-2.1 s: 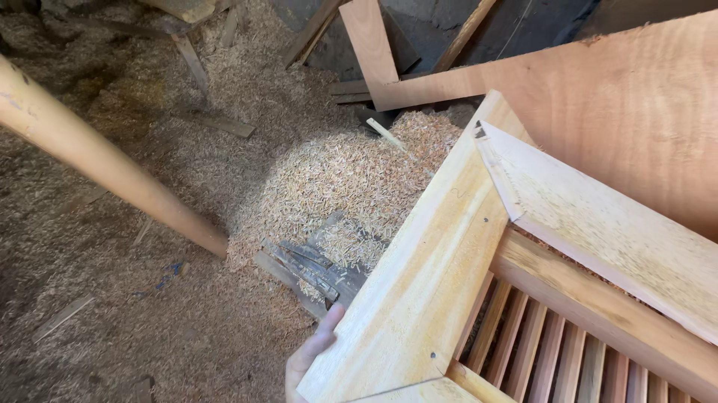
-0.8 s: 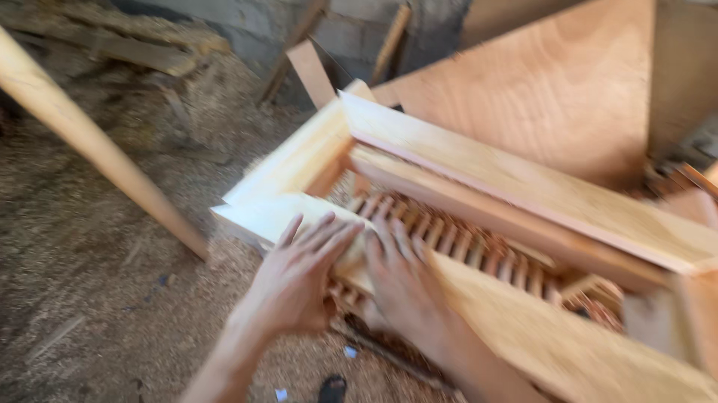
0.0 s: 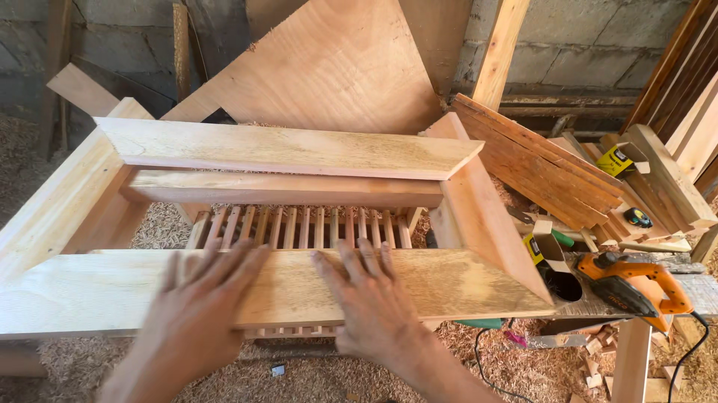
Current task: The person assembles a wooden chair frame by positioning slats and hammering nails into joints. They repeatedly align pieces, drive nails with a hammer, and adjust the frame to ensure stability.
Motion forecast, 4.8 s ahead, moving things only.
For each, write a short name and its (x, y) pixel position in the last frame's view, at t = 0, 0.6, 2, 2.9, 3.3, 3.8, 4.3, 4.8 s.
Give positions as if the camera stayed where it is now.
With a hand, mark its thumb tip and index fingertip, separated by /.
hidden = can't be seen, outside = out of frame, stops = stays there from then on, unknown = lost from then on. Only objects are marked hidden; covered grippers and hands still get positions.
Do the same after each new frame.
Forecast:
mitred pale plank with yellowish grain: (280, 291) (317, 275) (343, 268) (351, 267) (344, 259) (344, 242) (297, 196) (292, 181)
mitred pale plank with pink edge: (292, 149) (292, 149) (292, 149) (292, 149) (292, 149) (306, 143) (317, 127) (316, 135)
left hand: (221, 329)/(254, 243) (224, 325)/(256, 233) (328, 313)/(355, 235) (342, 310)/(367, 229) (350, 304)/(370, 227) (421, 283)/(445, 194) (380, 247)/(388, 169) (367, 233)/(373, 156)
right hand: (347, 332)/(320, 252) (424, 304)/(380, 249) (483, 213)/(473, 198) (485, 219)/(468, 219) (473, 222)/(457, 210) (412, 174)/(408, 134) (414, 151)/(410, 104) (409, 159)/(401, 111)

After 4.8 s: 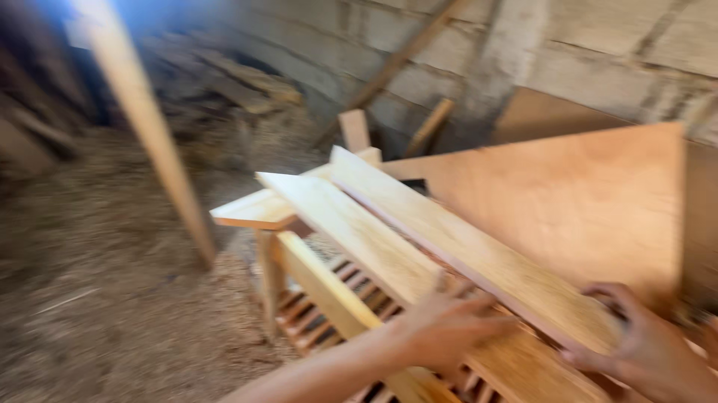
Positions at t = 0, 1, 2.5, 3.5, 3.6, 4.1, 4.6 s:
mitred pale plank with yellowish grain: (421, 282) (410, 298) outside outside outside outside outside
mitred pale plank with pink edge: (477, 252) (431, 268) outside outside outside outside outside
left hand: (455, 391)/(516, 321) (394, 285)/(370, 285) outside outside outside outside outside
right hand: (565, 353)/(589, 294) (508, 298)/(506, 295) outside outside outside outside outside

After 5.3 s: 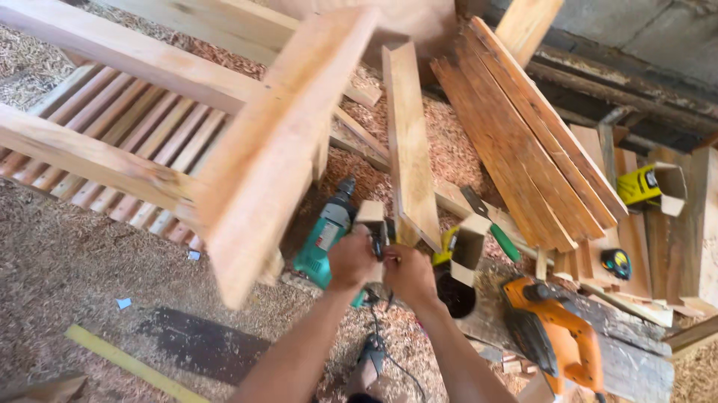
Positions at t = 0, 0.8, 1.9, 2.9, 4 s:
small metal nails: (385, 255) hidden (381, 238) (399, 265) (406, 263)
left hand: (371, 244)/(365, 240) (360, 255)/(363, 231) (361, 219)/(388, 217) (402, 273)/(403, 273) (397, 252)/(396, 256)
right hand: (389, 259)/(386, 252) (370, 263)/(378, 253) (378, 241)/(378, 240) (406, 264)/(406, 274) (415, 248)/(409, 252)

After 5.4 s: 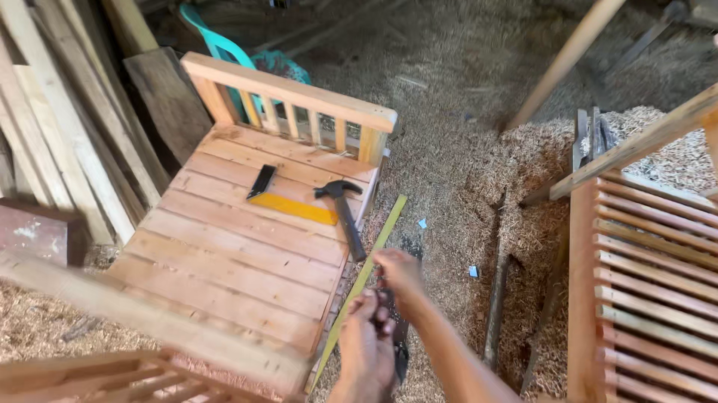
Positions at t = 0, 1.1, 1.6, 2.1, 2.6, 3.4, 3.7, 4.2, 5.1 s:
claw hammer: (344, 215) outside outside outside outside outside outside outside outside
small metal nails: (378, 313) (592, 182) outside outside outside outside outside outside outside
left hand: (368, 293)/(373, 295) (583, 166)/(587, 184) outside outside outside outside outside outside outside
right hand: (378, 260)/(376, 260) (655, 219)/(682, 216) outside outside outside outside outside outside outside

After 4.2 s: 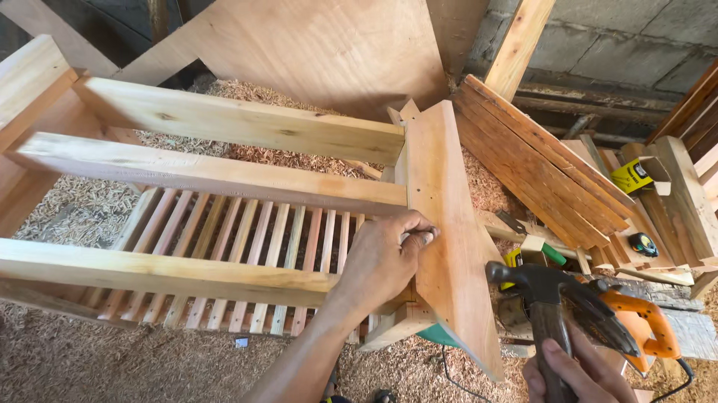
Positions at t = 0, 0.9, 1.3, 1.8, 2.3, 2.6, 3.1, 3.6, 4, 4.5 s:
claw hammer: (547, 327) (498, 279) (540, 295) (548, 333) (534, 326) (548, 314) (552, 308) (540, 322) (528, 322) (513, 307)
small metal nails: (424, 233) (410, 228) (431, 243) (424, 243) (414, 238) (392, 210) (423, 217) (436, 248) (428, 251) (423, 255)
left hand: (421, 236)/(429, 229) (415, 226)/(414, 225) (422, 243)/(430, 238) (424, 242)/(428, 239) (417, 239)/(417, 238) (398, 212)/(404, 212) (432, 215)/(435, 219) (441, 252)/(444, 246) (429, 257)/(434, 250) (423, 259)/(430, 254)
right hand: (552, 349)/(546, 319) (475, 283)/(478, 281) (523, 305)/(523, 296) (536, 350)/(537, 338) (524, 345)/(523, 329) (532, 336)/(535, 315) (530, 325)/(535, 310) (520, 346)/(539, 311) (501, 348)/(530, 306) (494, 334)/(519, 290)

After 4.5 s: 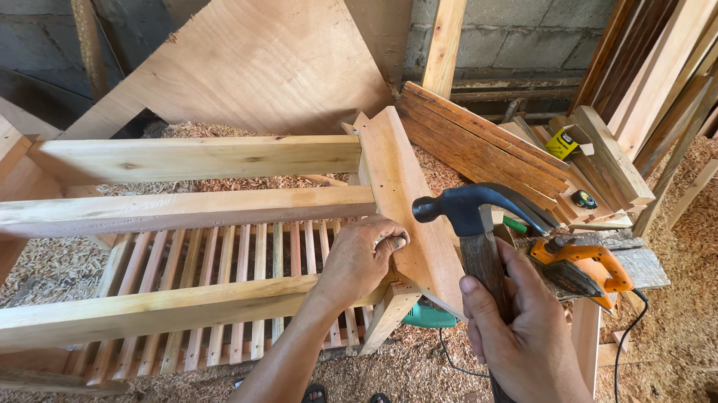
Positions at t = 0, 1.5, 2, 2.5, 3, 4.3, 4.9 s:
claw hammer: (481, 263) (472, 255) (484, 263) (481, 262) (484, 261) (473, 260) (501, 229)
left hand: (398, 242)/(403, 237) (398, 244)/(406, 243) (400, 228)/(384, 238) (399, 228)/(385, 235) stops
right hand: (470, 288)/(484, 248) (457, 266)/(471, 233) (452, 273)/(475, 257) (453, 268)/(474, 257) (452, 266)/(474, 247) (443, 265)/(472, 241) (478, 250)/(485, 219)

